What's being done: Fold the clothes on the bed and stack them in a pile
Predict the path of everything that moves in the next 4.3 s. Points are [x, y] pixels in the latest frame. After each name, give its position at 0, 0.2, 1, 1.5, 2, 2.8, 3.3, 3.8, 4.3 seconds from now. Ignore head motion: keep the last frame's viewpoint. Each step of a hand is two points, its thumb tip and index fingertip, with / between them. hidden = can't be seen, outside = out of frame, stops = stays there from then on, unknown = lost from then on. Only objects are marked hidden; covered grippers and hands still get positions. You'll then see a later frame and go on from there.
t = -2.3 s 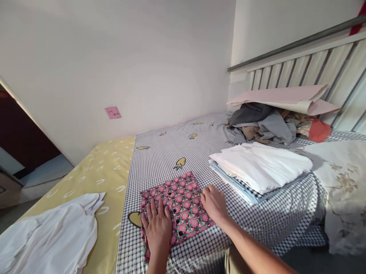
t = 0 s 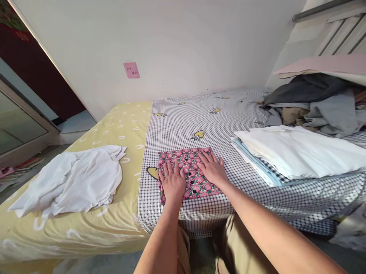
left hand: [181, 170]/[175, 161] [181, 170]/[175, 161] [167, 163]/[164, 156] [165, 164]/[160, 157] [162, 170]/[157, 162] stops

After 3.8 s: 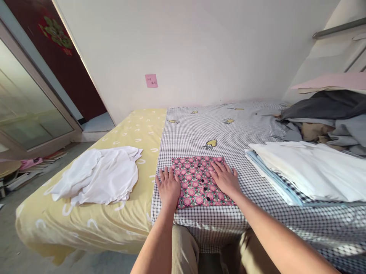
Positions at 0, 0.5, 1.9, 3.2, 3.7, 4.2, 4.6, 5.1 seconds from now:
pink floral shirt with black collar: [201, 181] [201, 181] [201, 181] [201, 181] [201, 180] [198, 167] [210, 150] [218, 173]
left hand: [175, 175]/[170, 168] [175, 175]/[170, 167] [175, 175]/[170, 167] [167, 174]/[167, 170] [165, 179]/[162, 170] stops
right hand: [211, 170]/[211, 162] [211, 170]/[211, 162] [211, 170]/[211, 162] [226, 186]/[223, 169] [211, 197]/[191, 181] [201, 169]/[197, 165] [220, 146]/[217, 145] [228, 183]/[225, 182]

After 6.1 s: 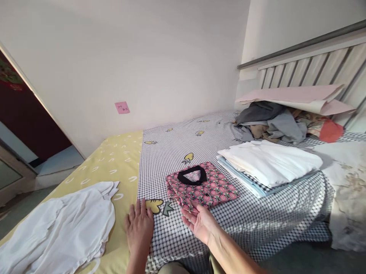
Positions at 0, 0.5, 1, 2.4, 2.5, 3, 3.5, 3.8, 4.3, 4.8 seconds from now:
left hand: [146, 211]/[142, 201] [146, 211]/[142, 201] [144, 210]/[141, 201] [187, 200]/[194, 190] [187, 200]/[195, 190] [188, 197]/[189, 185] [187, 196]/[183, 184] [193, 193]/[190, 184] stops
right hand: [189, 199]/[189, 202] [197, 194]/[191, 195] [207, 186]/[205, 177] [211, 187]/[204, 183] stops

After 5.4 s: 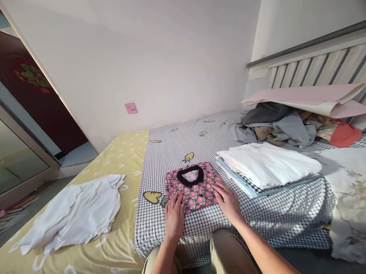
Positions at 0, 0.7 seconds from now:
left hand: [179, 203]/[182, 195] [179, 215]/[181, 205]
right hand: [216, 192]/[211, 186] [220, 211]/[211, 208]

